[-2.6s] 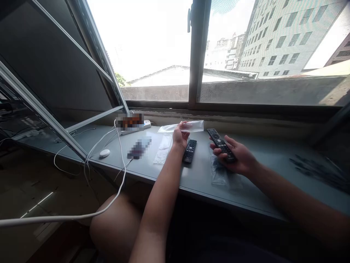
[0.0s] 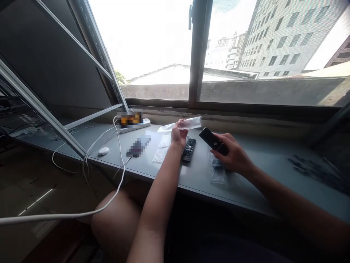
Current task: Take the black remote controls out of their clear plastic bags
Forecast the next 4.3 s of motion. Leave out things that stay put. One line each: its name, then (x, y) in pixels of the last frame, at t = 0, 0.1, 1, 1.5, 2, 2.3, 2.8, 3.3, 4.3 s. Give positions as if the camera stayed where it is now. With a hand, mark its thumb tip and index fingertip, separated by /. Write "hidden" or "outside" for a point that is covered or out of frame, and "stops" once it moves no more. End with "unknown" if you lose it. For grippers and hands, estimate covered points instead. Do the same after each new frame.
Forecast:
black remote control: (213, 142) (215, 142) (214, 140) (211, 137) (212, 133) (213, 133) (213, 134) (212, 133) (207, 141)
clear plastic bag: (180, 125) (181, 125) (186, 124) (183, 121) (187, 118) (187, 119) (190, 121) (196, 124) (188, 130)
left hand: (181, 120)/(183, 118) (181, 120)/(184, 118) (204, 125)/(203, 126) (201, 124)/(199, 124) (201, 121)/(200, 130) (203, 123)/(199, 132) (199, 119)/(196, 132) (207, 126)/(202, 139) (193, 121)/(194, 121)
right hand: (210, 151)/(209, 134) (212, 149)/(211, 132) (214, 147)/(220, 127) (214, 147)/(214, 137) (217, 143)/(217, 135) (217, 143)/(218, 134) (215, 143)/(220, 129) (216, 142)/(222, 128) (209, 150)/(210, 144)

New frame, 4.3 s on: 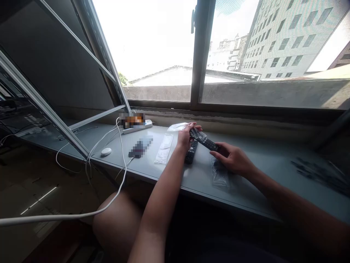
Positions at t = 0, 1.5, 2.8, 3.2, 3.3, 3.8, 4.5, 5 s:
black remote control: (209, 143) (206, 133) (199, 128) (215, 125) (222, 126) (249, 120) (204, 157) (209, 158)
clear plastic bag: (190, 131) (204, 130) (198, 127) (215, 126) (221, 127) (247, 122) (206, 160) (210, 162)
left hand: (194, 123)/(196, 123) (220, 140)/(221, 139) (213, 133)/(213, 133) (220, 146)/(220, 148) (221, 151)/(218, 153) (207, 130)/(211, 130) (187, 126)/(193, 126) (190, 125)/(195, 127)
right hand: (211, 152)/(212, 145) (215, 150)/(217, 134) (218, 146)/(221, 131) (221, 143)/(220, 131) (218, 145)/(217, 135) (229, 137)/(228, 132) (206, 160)/(201, 154) (205, 162)/(202, 158)

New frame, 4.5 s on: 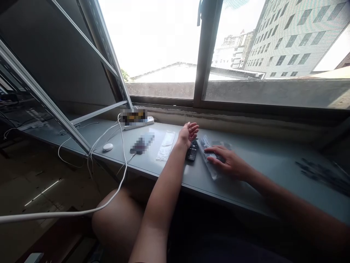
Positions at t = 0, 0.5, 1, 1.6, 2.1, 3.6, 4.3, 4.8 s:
clear plastic bag: (166, 146) (166, 146) (166, 146) (166, 146) (166, 146) (211, 130) (202, 126) (198, 126)
left hand: (190, 123)/(196, 124) (193, 123)/(198, 125) (193, 123)/(198, 125) (189, 132)/(184, 132) (191, 133)/(189, 134) (194, 117)/(199, 119) (210, 132)/(215, 132) (211, 128)/(211, 129)
right hand: (209, 158)/(204, 152) (207, 160)/(204, 156) (208, 161)/(203, 154) (209, 158)/(205, 153) (210, 156)/(206, 152) (222, 145)/(224, 127) (224, 145)/(215, 141) (222, 145)/(218, 133)

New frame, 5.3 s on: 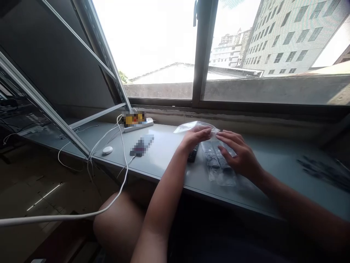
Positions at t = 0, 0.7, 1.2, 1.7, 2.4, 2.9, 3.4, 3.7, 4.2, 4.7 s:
clear plastic bag: (197, 126) (199, 126) (201, 126) (202, 127) (206, 131) (205, 132) (204, 135) (202, 135) (204, 131) (204, 130)
left hand: (212, 129)/(210, 128) (214, 130)/(212, 133) (213, 128)/(211, 133) (214, 130)/(212, 135) (208, 123)/(213, 130) (197, 121)/(205, 125) (181, 122)/(188, 120) (176, 123)/(184, 119) (196, 122)/(200, 120) (205, 125)/(208, 124)
right hand: (220, 148)/(214, 136) (218, 149)/(211, 137) (220, 148)/(213, 135) (220, 148)/(213, 135) (218, 148)/(212, 137) (216, 151)/(211, 142) (214, 154)/(208, 145) (215, 153)/(209, 145) (217, 149)/(214, 135) (215, 152)/(210, 140)

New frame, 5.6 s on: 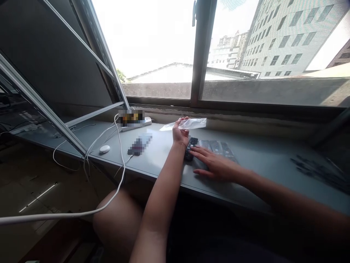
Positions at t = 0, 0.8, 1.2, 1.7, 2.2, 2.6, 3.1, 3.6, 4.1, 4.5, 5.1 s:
black remote control: (191, 149) (190, 146) (200, 137) (225, 136) (224, 138) (226, 142) (225, 141) (227, 141) (227, 141) (226, 140) (230, 146)
right hand: (195, 172)/(187, 153) (190, 149)/(189, 147) (196, 139)/(196, 136) (225, 135)/(215, 133) (226, 138)/(218, 136) (228, 137)/(218, 134) (226, 139)/(219, 138) (227, 138)/(218, 137) (227, 138)/(216, 136) (228, 138)/(220, 135) (228, 140)/(214, 138)

